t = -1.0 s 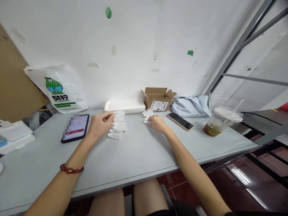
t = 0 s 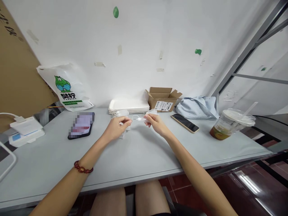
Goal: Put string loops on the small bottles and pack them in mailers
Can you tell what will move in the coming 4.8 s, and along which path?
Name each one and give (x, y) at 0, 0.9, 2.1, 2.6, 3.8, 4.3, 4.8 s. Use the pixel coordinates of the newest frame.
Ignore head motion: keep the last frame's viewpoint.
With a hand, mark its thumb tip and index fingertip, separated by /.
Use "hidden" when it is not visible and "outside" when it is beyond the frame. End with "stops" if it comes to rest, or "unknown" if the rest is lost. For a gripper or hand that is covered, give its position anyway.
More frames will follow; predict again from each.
small translucent bottle with white cap and string loop: (142, 119) (142, 119) (139, 120) (138, 123) (126, 113) (123, 113) (123, 113)
left hand: (132, 121)/(132, 124) (132, 120)/(132, 122) (133, 120)/(133, 123) (134, 123)/(134, 127) (117, 115)/(118, 115) (114, 115)/(114, 115) (111, 110)/(110, 112)
right hand: (145, 114)/(145, 122) (146, 113)/(144, 121) (141, 117)/(144, 123) (140, 117)/(143, 126) (146, 113)/(146, 117) (156, 117)/(152, 113) (154, 118)/(151, 116)

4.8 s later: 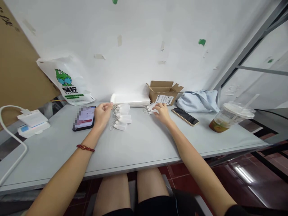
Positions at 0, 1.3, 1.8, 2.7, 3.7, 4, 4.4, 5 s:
small translucent bottle with white cap and string loop: (154, 112) (141, 114) (146, 111) (143, 115) stops
left hand: (113, 103)/(112, 105) (136, 113)/(134, 120) (138, 115)/(136, 121) (136, 114)/(136, 119) (139, 116)/(138, 122) (139, 115)/(138, 120) (138, 115)/(138, 120) (139, 116)/(137, 122)
right hand: (155, 111)/(152, 109) (141, 108)/(141, 113) (145, 105)/(146, 109) (142, 108)/(142, 113) (142, 108)/(143, 112) stops

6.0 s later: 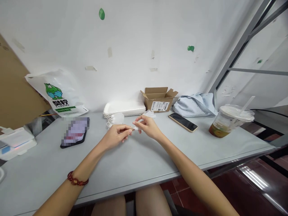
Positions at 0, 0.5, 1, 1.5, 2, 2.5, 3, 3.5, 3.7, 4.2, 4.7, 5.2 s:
small translucent bottle with white cap and string loop: (136, 127) (137, 127) (136, 127) (116, 116) (116, 115) hidden hidden hidden hidden hidden hidden hidden
small translucent bottle with white cap and string loop: hidden hidden hidden hidden (152, 117) (152, 119) (143, 117) (139, 120) (139, 121) (135, 123) stops
left hand: (133, 130)/(133, 134) (134, 129)/(132, 133) (133, 129)/(133, 133) (108, 118)/(108, 121) (107, 118)/(108, 117) (123, 124)/(124, 124) (126, 124)/(126, 121) (130, 125)/(127, 131) (129, 123)/(128, 127) (128, 122)/(129, 125) stops
right hand: (133, 121)/(135, 124) (133, 122)/(136, 124) (133, 123)/(136, 125) (150, 117)/(150, 115) (155, 119)/(151, 115) (154, 120)/(152, 118) (144, 113)/(144, 117) (140, 114)/(142, 120) (140, 114)/(142, 121) (137, 116)/(139, 123) stops

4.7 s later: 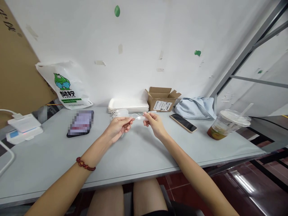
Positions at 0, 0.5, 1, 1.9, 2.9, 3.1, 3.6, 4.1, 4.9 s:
small translucent bottle with white cap and string loop: (141, 118) (141, 118) (140, 118) (139, 121) (138, 119) (134, 119) (124, 119) (124, 123) hidden
small translucent bottle with white cap and string loop: hidden hidden hidden hidden hidden hidden (151, 117) (152, 118) (144, 115)
left hand: (133, 118)/(134, 121) (133, 118)/(134, 120) (134, 117)/(133, 121) (134, 119)/(133, 125) (134, 119)/(132, 123) (129, 118)/(127, 121) (117, 118)/(117, 119) (117, 122)/(116, 123) (129, 118)/(129, 112)
right hand: (144, 112)/(144, 119) (144, 112)/(144, 119) (143, 113)/(143, 120) (143, 113)/(140, 121) (141, 114)/(141, 122) (140, 115)/(138, 121) (153, 114)/(151, 116) (153, 120)/(152, 117) (146, 114)/(145, 117)

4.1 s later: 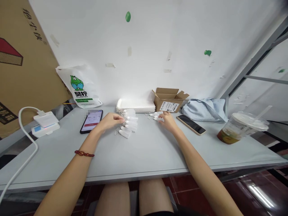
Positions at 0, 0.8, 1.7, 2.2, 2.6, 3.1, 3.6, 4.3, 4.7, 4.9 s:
small translucent bottle with white cap and string loop: (159, 119) (151, 115) (146, 120) (146, 120) (146, 121) (146, 120) (146, 120) (146, 121) (145, 125) (145, 125)
left hand: (125, 122)/(124, 122) (137, 118)/(136, 112) (139, 118)/(137, 117) (139, 118)/(137, 117) (139, 119)/(137, 118) (139, 119)/(138, 118) (138, 117)/(137, 116) (138, 119)/(137, 118) (142, 123)/(138, 121) (141, 123)/(137, 121)
right hand: (159, 121)/(158, 118) (154, 114)/(152, 117) (148, 117)/(147, 121) (148, 117)/(148, 121) (147, 119)/(147, 122) (148, 117)/(147, 121) (148, 116)/(147, 122) (149, 115)/(147, 122) (147, 118)/(146, 126) (148, 119)/(146, 126)

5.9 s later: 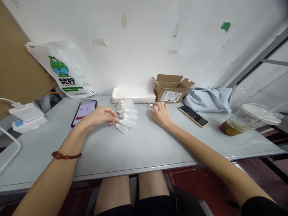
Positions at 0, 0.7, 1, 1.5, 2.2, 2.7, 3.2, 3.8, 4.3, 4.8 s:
small translucent bottle with white cap and string loop: (154, 108) (159, 107) (157, 112) (147, 116) (146, 119) stops
left hand: (119, 120)/(117, 119) (130, 113)/(129, 115) (132, 115)/(130, 116) (135, 115)/(135, 113) (136, 116)/(135, 123) stops
right hand: (152, 111)/(150, 109) (160, 111)/(158, 107) (156, 113)/(155, 112) (148, 113)/(144, 116) (147, 116)/(144, 119) stops

